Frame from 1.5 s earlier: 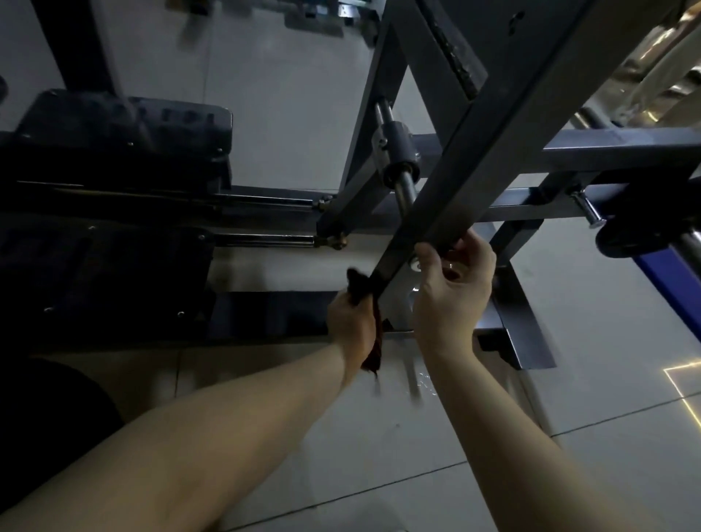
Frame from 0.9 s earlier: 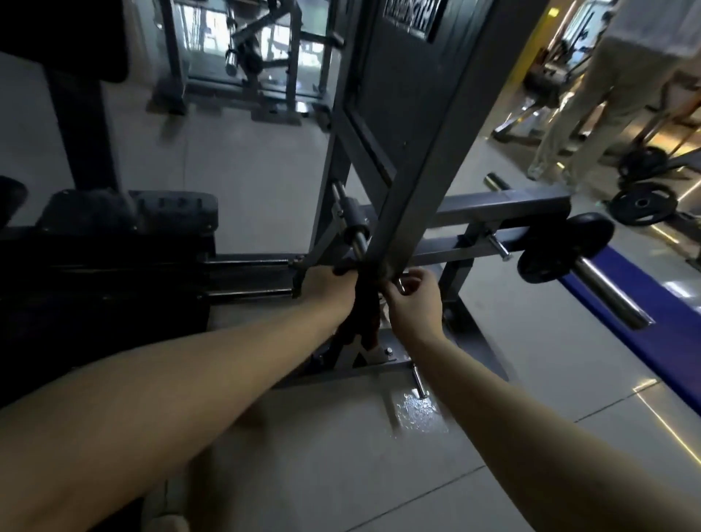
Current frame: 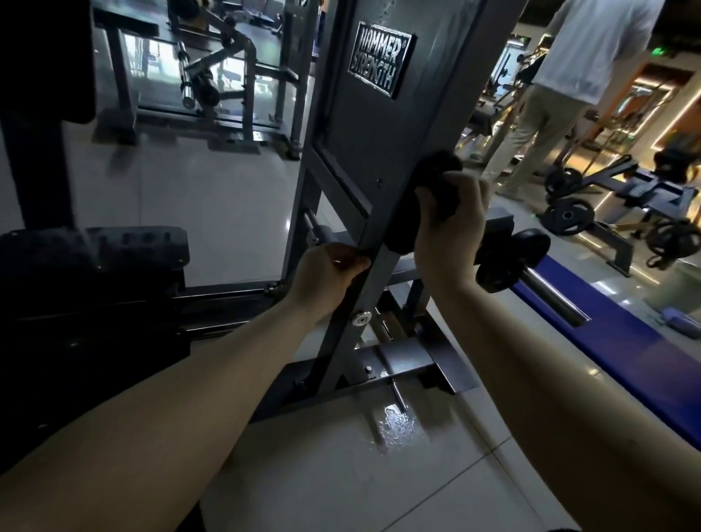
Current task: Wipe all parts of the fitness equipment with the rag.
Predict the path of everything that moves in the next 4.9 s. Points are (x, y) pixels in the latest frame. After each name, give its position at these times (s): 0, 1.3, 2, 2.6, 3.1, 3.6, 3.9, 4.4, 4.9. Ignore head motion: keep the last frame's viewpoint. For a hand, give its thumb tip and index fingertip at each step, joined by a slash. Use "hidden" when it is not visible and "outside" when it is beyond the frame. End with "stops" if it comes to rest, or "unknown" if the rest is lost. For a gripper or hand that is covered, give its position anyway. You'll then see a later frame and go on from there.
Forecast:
dark rag: (422, 203) (355, 328) (338, 355) (355, 365) (358, 304) (367, 250) (368, 172) outside outside
left hand: (369, 263)/(370, 260) (364, 263)/(356, 261) (363, 262)/(354, 259) (357, 276)/(354, 281) (361, 290)/(358, 292) (346, 227)/(339, 214) (345, 135)/(348, 129) outside outside
right hand: (423, 196)/(436, 187) (358, 323)/(368, 314) (344, 340)/(355, 334) (355, 344)/(358, 342) (379, 278)/(369, 275) (379, 230)/(377, 225) (404, 143)/(397, 125) outside outside

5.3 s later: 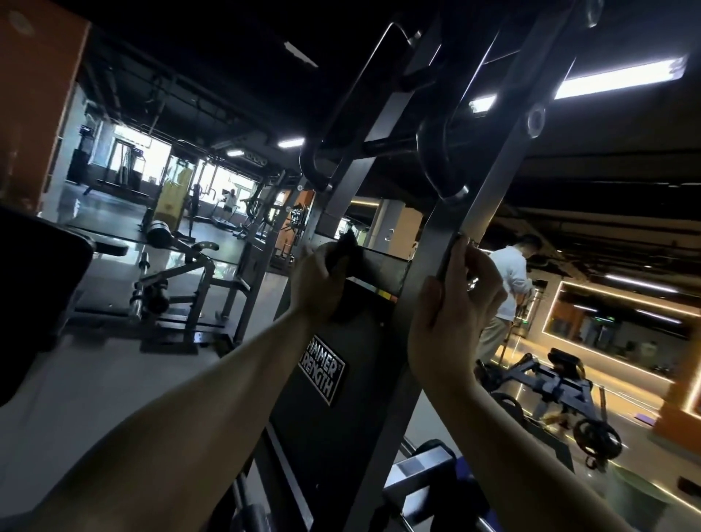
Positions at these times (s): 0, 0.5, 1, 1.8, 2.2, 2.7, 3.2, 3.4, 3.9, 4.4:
dark rag: (345, 261) (347, 466) outside outside outside outside outside outside outside (370, 246)
left hand: (355, 247)/(342, 265) (346, 431)/(363, 438) outside outside outside outside outside outside (337, 479)/(338, 473) (380, 239)/(361, 232)
right hand: (437, 279)/(465, 240) (385, 478)/(387, 446) outside outside outside outside outside outside (393, 516)/(395, 496) (430, 318)/(453, 271)

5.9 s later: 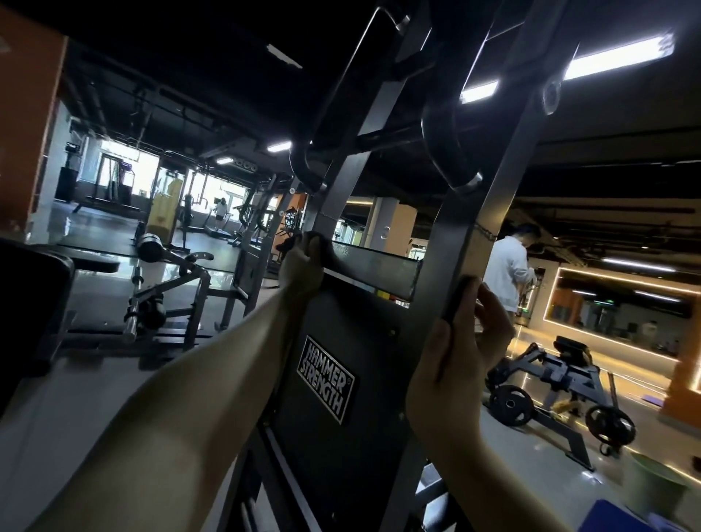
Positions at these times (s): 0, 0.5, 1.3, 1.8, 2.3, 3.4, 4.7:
dark rag: (313, 248) (329, 252) (364, 260) (388, 270) (387, 271) (317, 261) (345, 248)

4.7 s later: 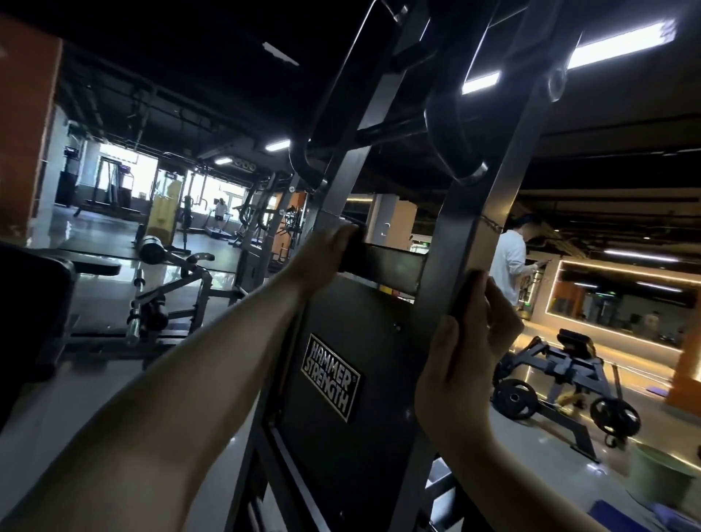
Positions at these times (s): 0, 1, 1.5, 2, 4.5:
dark rag: (350, 243) (376, 306) (333, 299) (331, 311) (371, 321)
left hand: (356, 228)/(359, 243) (380, 335)/(381, 302) (342, 304)/(330, 276) (335, 305)/(335, 288) (357, 309)/(358, 291)
right hand: (452, 318)/(481, 280) (453, 315)/(487, 276) (456, 316)/(487, 278) (455, 314)/(484, 277) (428, 394)/(458, 356)

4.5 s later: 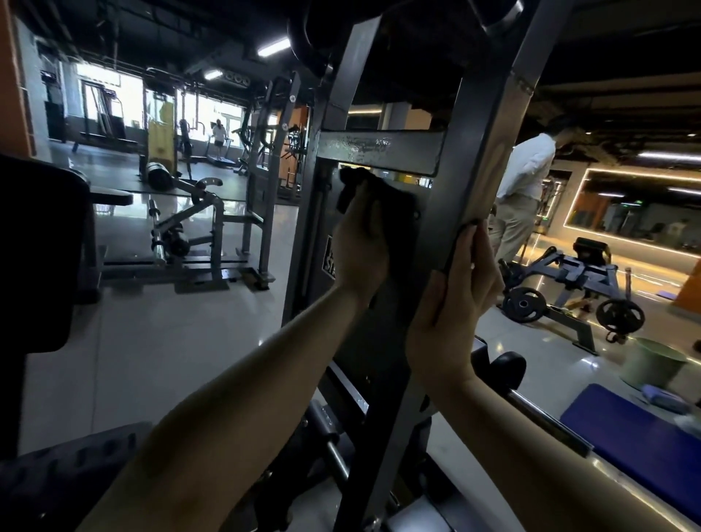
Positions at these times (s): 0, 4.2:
dark rag: (386, 214) (348, 388)
left hand: (372, 201)/(372, 185) (344, 406)/(344, 383)
right hand: (443, 272)/(473, 235) (434, 301)/(459, 269)

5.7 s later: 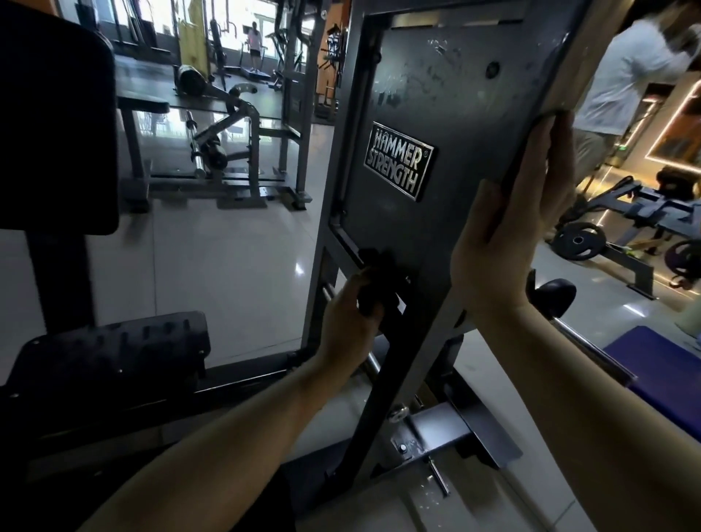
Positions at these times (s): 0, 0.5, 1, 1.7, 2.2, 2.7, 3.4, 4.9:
dark rag: (378, 282) (375, 288) (361, 289) (358, 292) (355, 276) (351, 262) (424, 362) outside
left hand: (375, 295)/(376, 274) (374, 292)/(380, 284) (366, 298)/(363, 284) (361, 296)/(367, 293) unknown
right hand: (497, 174)/(544, 138) (453, 312)/(491, 274) (436, 315)/(472, 284) (433, 321)/(470, 287) unknown

